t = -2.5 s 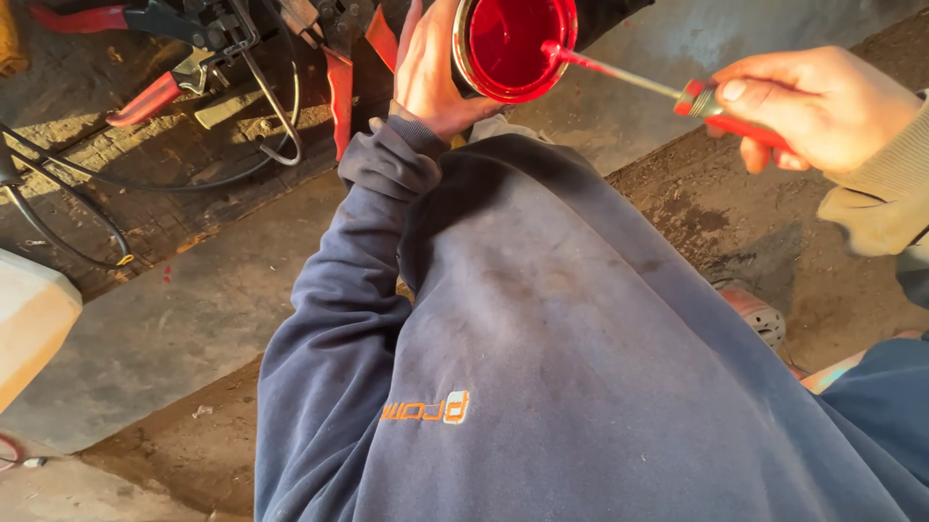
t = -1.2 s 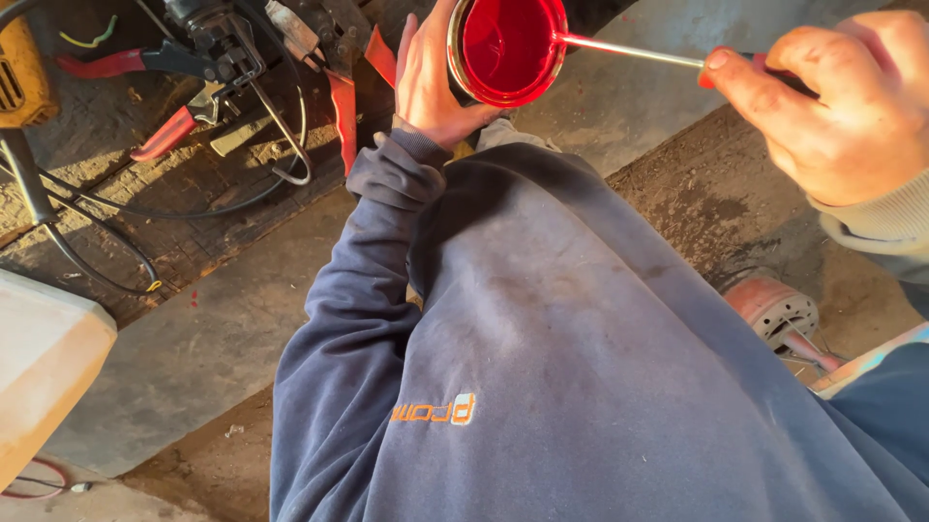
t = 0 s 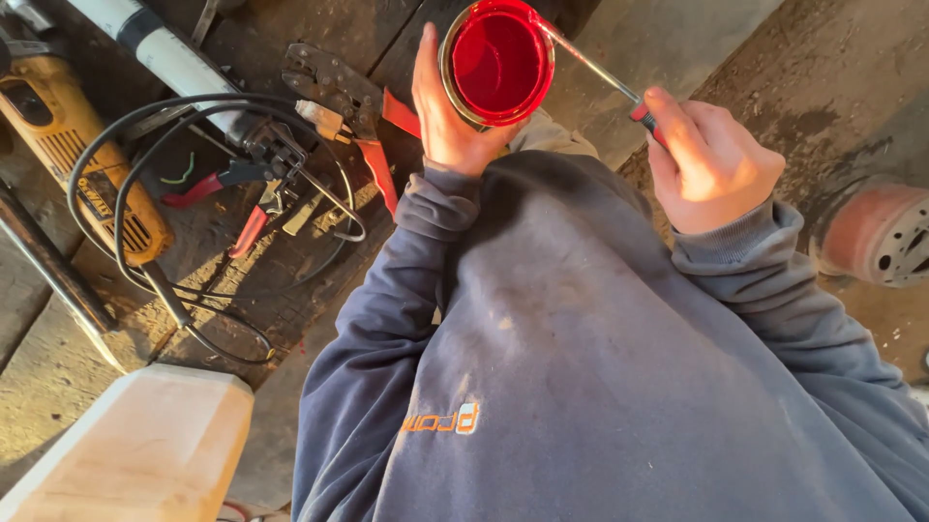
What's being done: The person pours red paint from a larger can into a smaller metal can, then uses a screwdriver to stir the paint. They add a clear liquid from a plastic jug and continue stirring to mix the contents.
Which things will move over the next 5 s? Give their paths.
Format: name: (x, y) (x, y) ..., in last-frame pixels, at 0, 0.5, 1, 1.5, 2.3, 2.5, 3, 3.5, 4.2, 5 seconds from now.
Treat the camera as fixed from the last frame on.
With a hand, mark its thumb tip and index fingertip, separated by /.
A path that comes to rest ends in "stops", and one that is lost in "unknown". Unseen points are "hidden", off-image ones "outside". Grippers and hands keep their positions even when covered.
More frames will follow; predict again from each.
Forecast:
red and black screwdriver: (633, 100) (619, 83) (624, 29) (614, 4) (690, 28) (700, 26) (673, 72) (622, 83) outside outside
left hand: (525, 107)/(422, 35) (522, 109)/(433, 34) (520, 119)/(440, 37) (528, 128)/(445, 42) (538, 109)/(440, 28) (533, 112)/(440, 30) (528, 119)/(445, 37) (521, 119)/(439, 39) (520, 121)/(444, 42) (535, 95)/(438, 37)
right hand: (666, 141)/(655, 100) (658, 119)/(637, 78) (670, 25)/(635, 4) outside (742, 24)/(703, 23) (741, 33)/(706, 28) (700, 105)/(674, 54) (642, 110)/(628, 59) (635, 14)/outside outside

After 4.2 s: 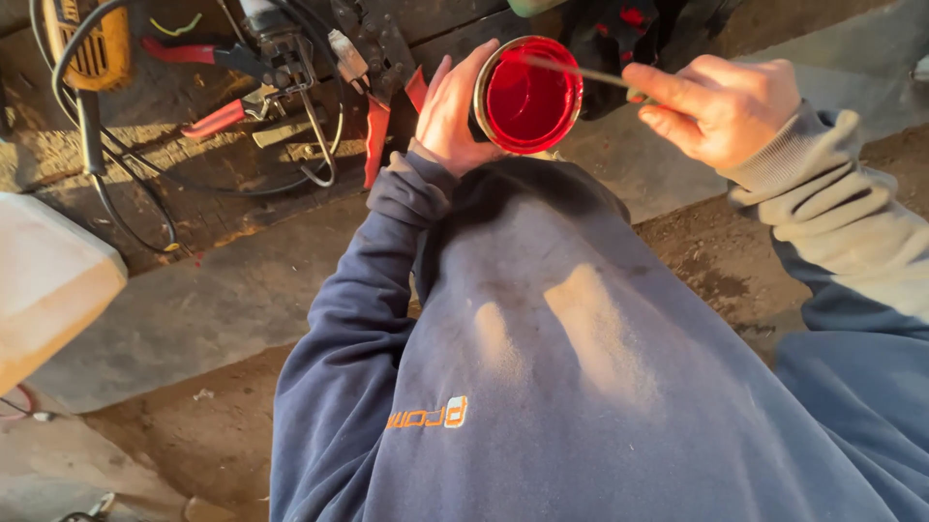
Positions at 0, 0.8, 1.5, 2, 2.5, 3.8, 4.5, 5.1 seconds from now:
large red paint can: (528, 96) (534, 87) (537, 87) (537, 82) (540, 78) (489, 66) (494, 76) (494, 76)
red and black screwdriver: (629, 87) (679, 80) (677, 33) (674, 69) (743, 60) (635, 140) (621, 133) (646, 172)
left hand: (516, 149)/(488, 45) (540, 135)/(485, 37) (527, 138)/(517, 24) (522, 144)/(505, 27) (537, 132)/(492, 35) (514, 152)/(449, 104) (639, 126)/(632, 56) (634, 108)/(628, 54)
right hand: (646, 114)/(636, 78) (693, 115)/(687, 70) (697, 62)/(678, 23) (694, 83)/(679, 69) (774, 78)/(724, 73) (654, 160)/(646, 155) (637, 137)/(618, 141) (667, 184)/(648, 189)

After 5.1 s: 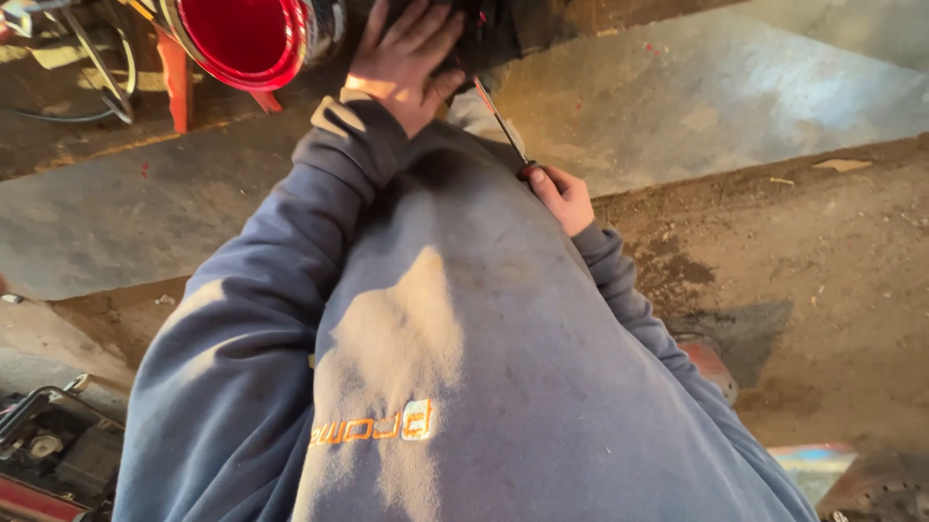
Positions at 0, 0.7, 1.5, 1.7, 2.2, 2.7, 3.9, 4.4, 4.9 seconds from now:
red and black screwdriver: (520, 157) (544, 122) (544, 125) (524, 56) (545, 149) (628, 63) (133, 327) hidden hidden
left hand: (463, 86)/(458, 20) (441, 90)/(458, 23) (444, 89)/(447, 37) (442, 91)/(446, 39) (446, 90)/(449, 39) (413, 142)/(394, 77) (265, 286)/(264, 273) (141, 294)/(141, 281) outside
right hand: (535, 174)/(524, 175) (538, 144)/(545, 130) (528, 142)/(547, 136) (528, 66)/(536, 62) (540, 155)/(558, 155) (651, 67)/(603, 71) (146, 328)/(122, 326) outside outside

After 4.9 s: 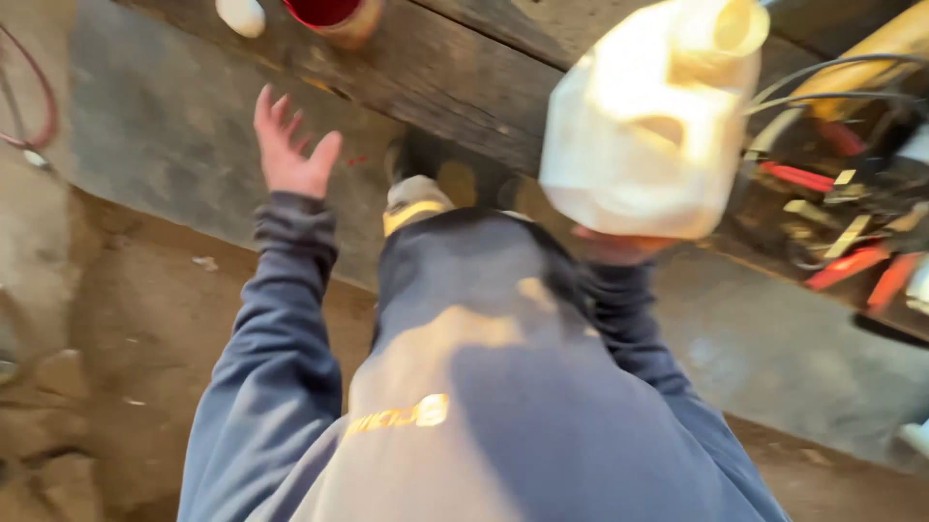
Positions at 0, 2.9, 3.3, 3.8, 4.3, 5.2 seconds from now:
white plastic jug: (650, 123) (534, 132) (536, 116) (532, 119) (497, 107) (497, 107)
small metal can with spout: (334, 15) (340, 37) (332, 40) (346, 55) (359, 48) (404, 87)
left hand: (342, 141)/(271, 91) (347, 76)/outside (344, 79)/outside (352, 98)/outside (358, 88)/outside (384, 116)/(387, 26)
right hand: (678, 233)/(655, 180) (578, 190)/(688, 212) (564, 136)/(653, 175) (540, 145)/(635, 176) (512, 180)/(576, 184) (550, 209)/(567, 209)

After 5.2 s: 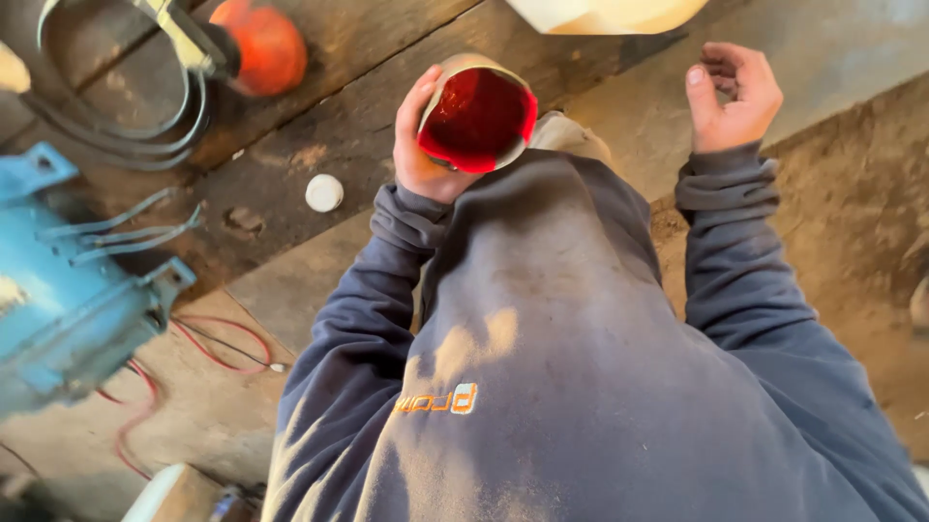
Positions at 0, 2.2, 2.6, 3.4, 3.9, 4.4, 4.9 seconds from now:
red and black screwdriver: hidden (897, 67) (478, 157) (451, 152) (439, 178) (445, 148) (451, 170)
small metal can with spout: (476, 115) (452, 125) (455, 152) stops
left hand: (488, 153)/(421, 86) (474, 174)/(391, 118) (473, 173)/(403, 137) (468, 173)/(406, 128) stops
right hand: (694, 62)/(710, 43) (916, 67)/(903, 63) (480, 160)/(500, 133) (452, 166)/(460, 139) stops

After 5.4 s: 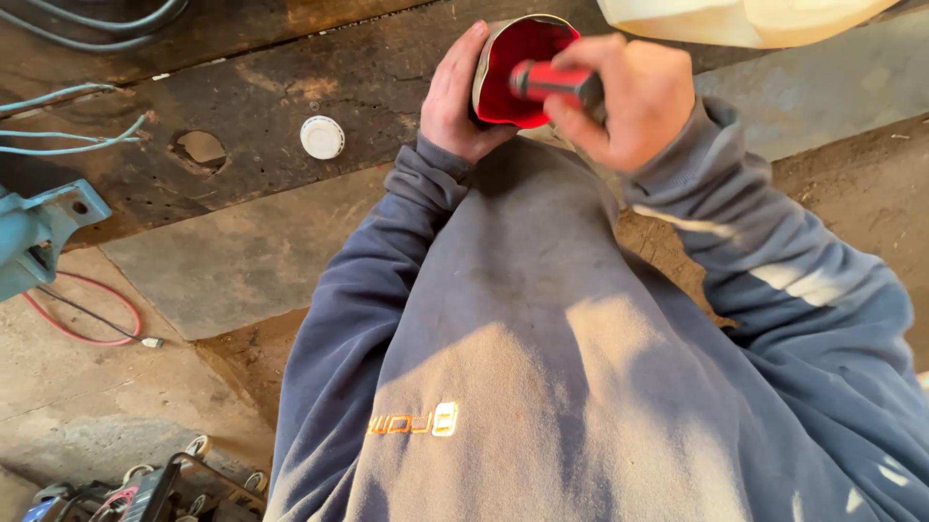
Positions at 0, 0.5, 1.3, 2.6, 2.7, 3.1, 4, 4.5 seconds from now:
red and black screwdriver: (544, 81) (577, 42) (581, 57) (559, 56) (585, 63) (565, 50) (555, 87) (566, 77)
right hand: (564, 91)/(586, 53) (568, 72)/(598, 37) (561, 68)/(592, 27) (572, 65)/(600, 32) (581, 64)/(609, 29) (572, 78)/(600, 36) (572, 86)/(599, 45) (580, 75)/(606, 39)

